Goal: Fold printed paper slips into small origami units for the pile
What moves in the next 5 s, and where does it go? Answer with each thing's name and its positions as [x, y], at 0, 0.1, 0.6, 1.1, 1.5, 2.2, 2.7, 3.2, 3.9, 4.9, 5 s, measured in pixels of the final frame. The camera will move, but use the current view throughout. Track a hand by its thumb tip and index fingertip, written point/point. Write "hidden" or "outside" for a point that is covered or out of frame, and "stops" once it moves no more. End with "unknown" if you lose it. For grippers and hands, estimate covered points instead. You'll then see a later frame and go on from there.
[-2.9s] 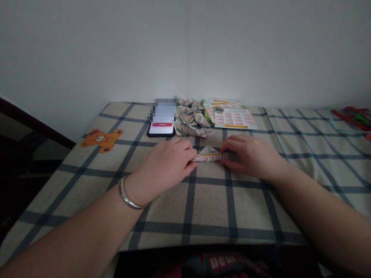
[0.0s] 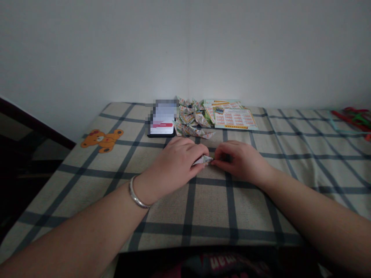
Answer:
folded printed paper slip: [205, 160] [205, 160] [206, 164] [207, 157] [207, 155] [209, 152] [210, 151] [210, 150] hidden hidden hidden
left hand: [202, 163]/[204, 157] [202, 162]/[203, 159] [197, 165]/[198, 166] [200, 160]/[198, 162] [200, 157]/[199, 159] [204, 156]/[202, 158] [205, 156]/[202, 160] [206, 156]/[202, 162] [209, 158]/[207, 163] stops

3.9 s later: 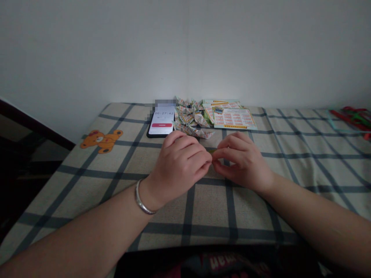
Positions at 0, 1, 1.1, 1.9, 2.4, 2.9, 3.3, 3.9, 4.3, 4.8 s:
folded printed paper slip: hidden hidden hidden [210, 154] [209, 151] [208, 144] [208, 145] [208, 147] [209, 145] [206, 146]
left hand: [208, 158]/[207, 162] [206, 157]/[205, 163] [206, 158]/[205, 164] [204, 155]/[203, 159] [200, 154]/[199, 156] [195, 149]/[198, 146] [195, 148]/[195, 149] [195, 150]/[194, 152] [200, 151]/[195, 153] [194, 152]/[196, 143]
right hand: [214, 159]/[213, 161] [214, 159]/[213, 162] [213, 160]/[213, 162] [218, 156]/[218, 157] [218, 154]/[217, 155] [224, 148]/[223, 149] [223, 148]/[221, 147] [223, 150]/[223, 151] [225, 148]/[226, 151] [220, 153]/[221, 156]

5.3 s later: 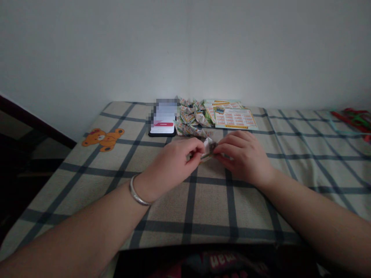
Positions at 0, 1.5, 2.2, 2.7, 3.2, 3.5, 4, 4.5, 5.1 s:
folded printed paper slip: [208, 148] [211, 157] [209, 152] [209, 152] [209, 153] [210, 155] stops
left hand: [199, 153]/[204, 155] [206, 155]/[202, 157] [204, 154]/[200, 162] [203, 155]/[201, 162] [205, 154]/[202, 163] [207, 157]/[203, 164] [208, 158]/[204, 164] [206, 155]/[202, 162] [208, 157]/[207, 162]
right hand: [216, 156]/[214, 154] [216, 168]/[214, 157] [218, 156]/[216, 155] [221, 156]/[221, 158] [219, 157]/[216, 156] [217, 158]/[216, 159] [214, 160]/[214, 159] [216, 155]/[218, 156] [214, 160]/[214, 161]

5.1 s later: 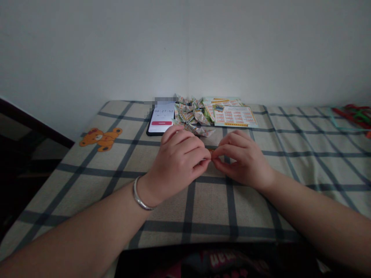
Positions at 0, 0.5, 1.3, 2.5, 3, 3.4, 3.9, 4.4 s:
folded printed paper slip: [211, 152] [213, 154] [212, 155] [205, 141] [206, 137] [207, 138] [207, 143] [209, 146]
left hand: [207, 155]/[206, 161] [209, 159]/[207, 165] [206, 157]/[206, 162] [195, 147]/[199, 130] [194, 142]/[195, 130] [194, 139]/[197, 134] [199, 150]/[201, 138] [199, 150]/[203, 141]
right hand: [213, 158]/[213, 159] [216, 163]/[217, 164] [219, 158]/[224, 160] [225, 145]/[226, 146] [228, 143]/[229, 144] [228, 142]/[229, 137] [227, 145]/[220, 141] [223, 150]/[215, 144]

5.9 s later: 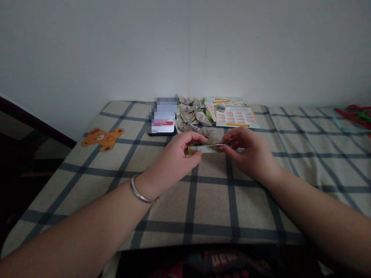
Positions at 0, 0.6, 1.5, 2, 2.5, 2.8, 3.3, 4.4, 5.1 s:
folded printed paper slip: [208, 148] [207, 142] [211, 142] [212, 142] [208, 138] [210, 139] [213, 143] [209, 143] [211, 140]
left hand: [201, 152]/[206, 141] [201, 143]/[202, 137] [200, 145]/[206, 147] [201, 147]/[210, 145] [200, 144]/[199, 130] [197, 139]/[199, 137] [205, 149]/[204, 147] [198, 148]/[198, 147] [201, 151]/[202, 147]
right hand: [219, 148]/[224, 142] [219, 158]/[228, 148] [224, 147]/[224, 141] [227, 144]/[224, 144] [227, 143]/[230, 145] [228, 141]/[232, 142] [229, 141]/[233, 141] [228, 145]/[231, 145] [226, 144]/[232, 145]

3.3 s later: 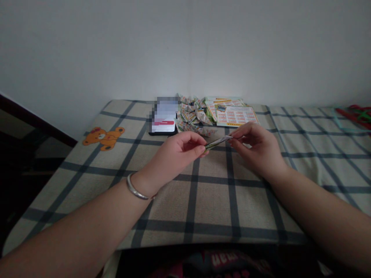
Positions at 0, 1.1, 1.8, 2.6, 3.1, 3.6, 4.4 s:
folded printed paper slip: [214, 143] [211, 142] [212, 139] [207, 149] [208, 149] [210, 149] [211, 151]
left hand: [207, 148]/[206, 146] [199, 147]/[199, 146] [202, 150]/[203, 146] [206, 155]/[200, 157] [204, 154]/[199, 156] [195, 150]/[195, 152] [194, 151]/[197, 152]
right hand: [230, 141]/[235, 140] [230, 144]/[232, 144] [227, 143]/[233, 144] [215, 156]/[220, 154] [217, 154]/[218, 154] [224, 152]/[224, 153] [225, 152]/[224, 153]

